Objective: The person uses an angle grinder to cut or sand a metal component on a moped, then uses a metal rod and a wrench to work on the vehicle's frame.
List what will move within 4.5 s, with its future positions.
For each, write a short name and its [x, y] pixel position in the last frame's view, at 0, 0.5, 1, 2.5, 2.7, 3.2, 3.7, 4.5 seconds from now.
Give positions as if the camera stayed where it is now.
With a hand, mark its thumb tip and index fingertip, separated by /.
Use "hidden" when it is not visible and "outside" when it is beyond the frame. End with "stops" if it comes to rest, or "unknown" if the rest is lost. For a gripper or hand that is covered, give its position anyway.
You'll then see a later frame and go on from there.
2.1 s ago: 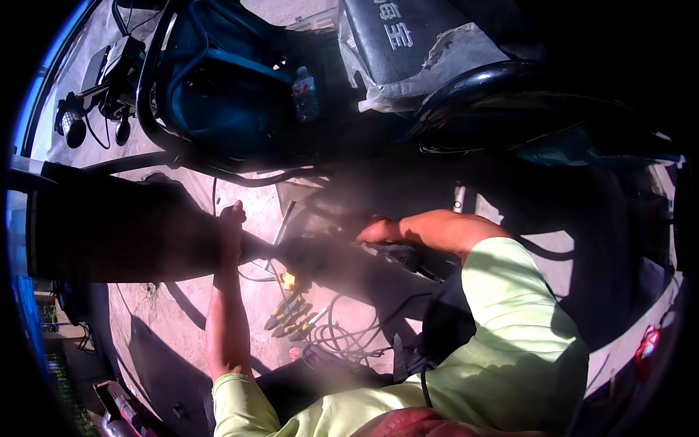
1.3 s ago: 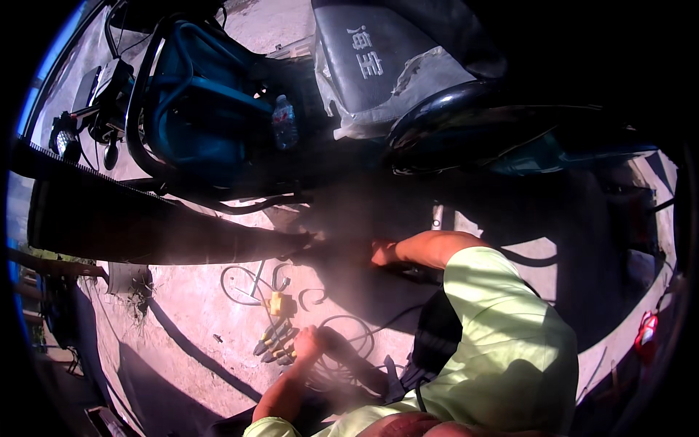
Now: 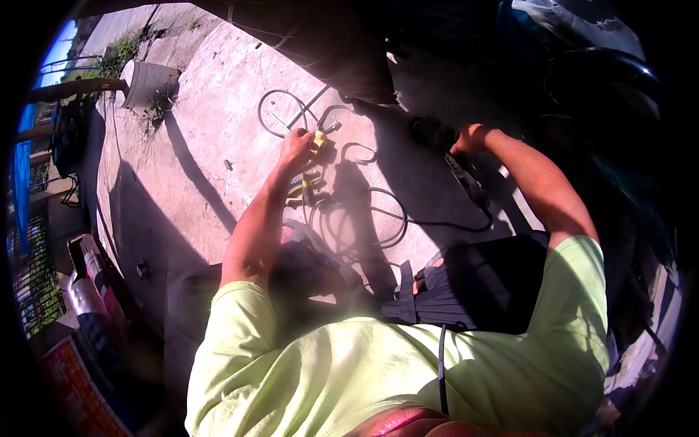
black power cord with plug: [355, 216] [363, 217] [361, 215] [361, 216] [360, 214] [343, 140] [354, 159] [370, 197]
left hand: [314, 132]/[315, 138] [274, 145]/[265, 145] [343, 157]/[339, 153] [398, 212]/[402, 203] [396, 209]/[399, 204] [315, 98]/[316, 101] [312, 165]/[305, 149] [347, 194]/[345, 194]
right hand: [453, 157]/[462, 148] [451, 136]/[461, 131] [428, 124]/[435, 121] [413, 137]/[420, 140] [409, 136]/[419, 140] [392, 141]/[397, 142] [379, 145]/[387, 149] [384, 146]/[389, 148]

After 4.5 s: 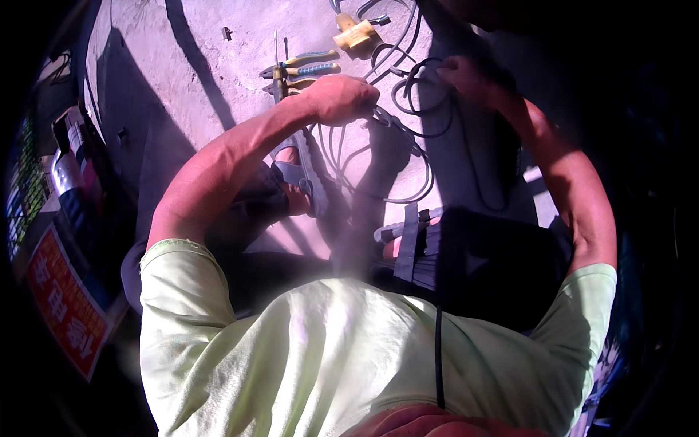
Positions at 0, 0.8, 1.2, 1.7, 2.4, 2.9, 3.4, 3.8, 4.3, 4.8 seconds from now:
yellow extension socket: [356, 36] [356, 36] [356, 36] [356, 36] [356, 36] [364, 29] [344, 21] outside [346, 7] [367, 38]
black power cord with plug: [395, 126] [376, 80] [372, 84] [414, 85] [434, 121] [447, 148] [430, 136] [424, 115] [428, 115] [437, 103]
left hand: [368, 110]/[365, 107] [253, 67]/[251, 69] [237, 56]/[238, 49] [372, 9]/[375, 1] [359, 70]/[355, 67] [351, 36]/[345, 18] [327, 26]/[319, 15] [328, 7]/outside [355, 31]/[370, 18] [371, 55]/[387, 44]
right hand: [435, 68]/[438, 73] [415, 124]/[418, 121] [426, 134]/[433, 130] [443, 86]/[436, 65] [422, 65]/[417, 73] [439, 65]/[429, 70] [436, 64]/[426, 66] [426, 57]/[417, 47] [418, 62]/[419, 80] [418, 70]/[421, 102]

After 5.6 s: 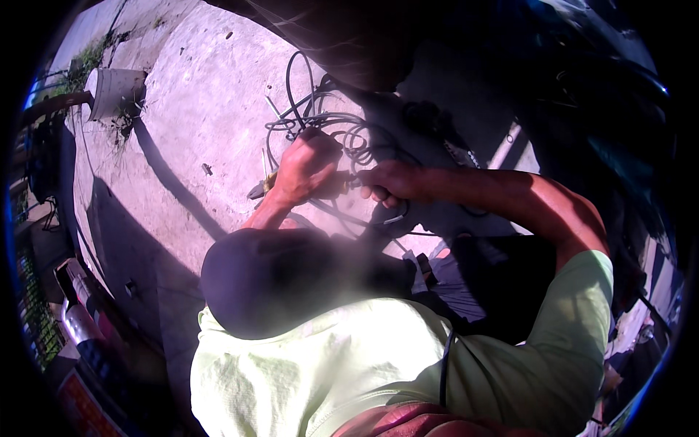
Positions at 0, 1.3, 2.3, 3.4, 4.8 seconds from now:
black angle grinder: [442, 133] [442, 133] [449, 115] outside outside
black fabric canopy door with clear window: [333, 35] [333, 35] [41, 137] [53, 134] [65, 114]
yellow extension socket: [328, 175] hidden hidden [299, 173] [299, 173]
left hand: [332, 161]/[335, 152] [438, 165]/[464, 141] [120, 10]/[130, 10] unknown
right hand: [357, 173]/[370, 197] [450, 163]/[463, 135] [449, 148]/[456, 134] [394, 26]/[375, 16] [395, 30]/[365, 29]

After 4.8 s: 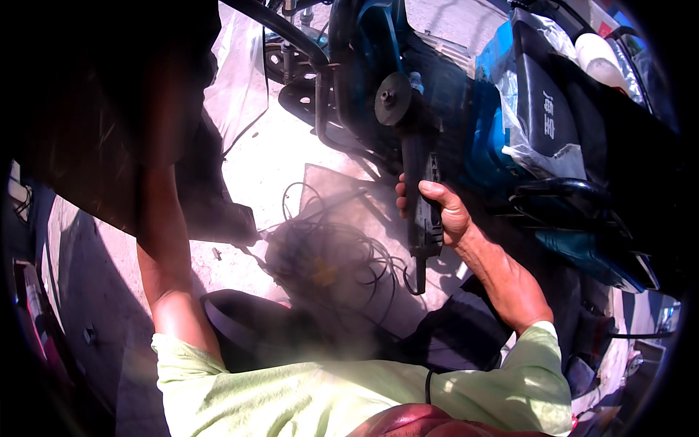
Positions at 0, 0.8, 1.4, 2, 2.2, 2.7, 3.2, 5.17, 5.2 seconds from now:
black angle grinder: [419, 164] [418, 150] [398, 148] [407, 148] [409, 148] [412, 147] [421, 148] [481, 149] [483, 150]
black fabric canopy door with clear window: [120, 126] [122, 122] [118, 132] [124, 131] [124, 130] [125, 127] [126, 121] [150, 90] [150, 90]
left hand: [171, 51]/[170, 44] [174, 52]/[168, 52] [179, 47]/[177, 48] [201, 47]/[196, 47] [202, 47]/[198, 47] [205, 45]/[198, 45] [207, 46]/[202, 45] [329, 75]/[314, 38] [329, 75]/[313, 39]
right hand: [424, 185]/[402, 179] [414, 186]/[400, 175] [409, 186]/[397, 182] [410, 191]/[397, 188] [409, 190]/[397, 187] [411, 187]/[397, 184] [413, 185]/[398, 184] [438, 192]/[421, 190] [438, 193]/[421, 190]

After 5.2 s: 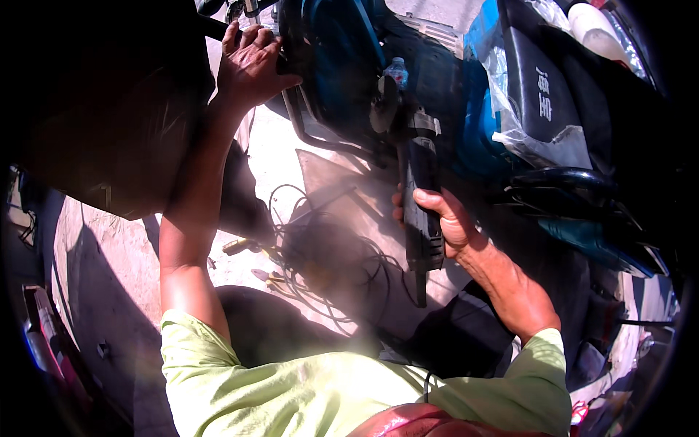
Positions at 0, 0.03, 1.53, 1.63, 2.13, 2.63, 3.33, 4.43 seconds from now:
black angle grinder: [418, 169] [419, 170] [424, 170] [421, 170] [406, 169] [445, 170] [432, 205] [409, 212]
black fabric canopy door with clear window: [115, 120] [115, 120] [115, 120] [115, 120] [97, 151] [123, 47] [129, 82] [158, 134]
left hand: [293, 73]/[274, 36] [294, 73]/[273, 37] [258, 52]/[255, 37] [230, 51]/[227, 39] [167, 51]/[169, 41] [236, 0]/outside [280, 51]/[279, 44] [209, 47]/[202, 30]
right hand: [418, 193]/[401, 189] [419, 193]/[401, 190] [424, 192]/[408, 187] [421, 196]/[408, 189] [409, 188]/[395, 182] [445, 182]/[421, 179] [426, 228]/[402, 209] [405, 219]/[387, 219]

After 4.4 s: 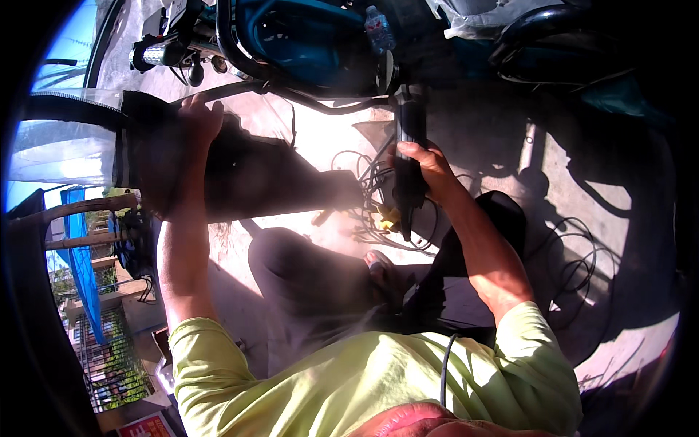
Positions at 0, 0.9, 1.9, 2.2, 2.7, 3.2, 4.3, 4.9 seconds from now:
black angle grinder: [410, 137] [416, 131] [343, 179] [332, 168] [323, 159] [335, 165] [329, 161] [280, 130]
black fabric canopy door with clear window: [213, 169] [160, 214] [144, 155] stops
left hand: [216, 102]/[204, 95] [166, 167]/[167, 172] [281, 189]/[290, 182] [276, 224]/[294, 216] [286, 216]/[310, 209] [290, 194]/[321, 195] [278, 193]/[302, 174] [245, 161]/[281, 172]
right hand: [404, 144]/[396, 150] [414, 144]/[401, 145] [329, 198]/[330, 185] [312, 183]/[324, 178] [304, 174]/[317, 167] [338, 158]/[329, 157] [332, 157]/[320, 156] [289, 122]/[286, 125]

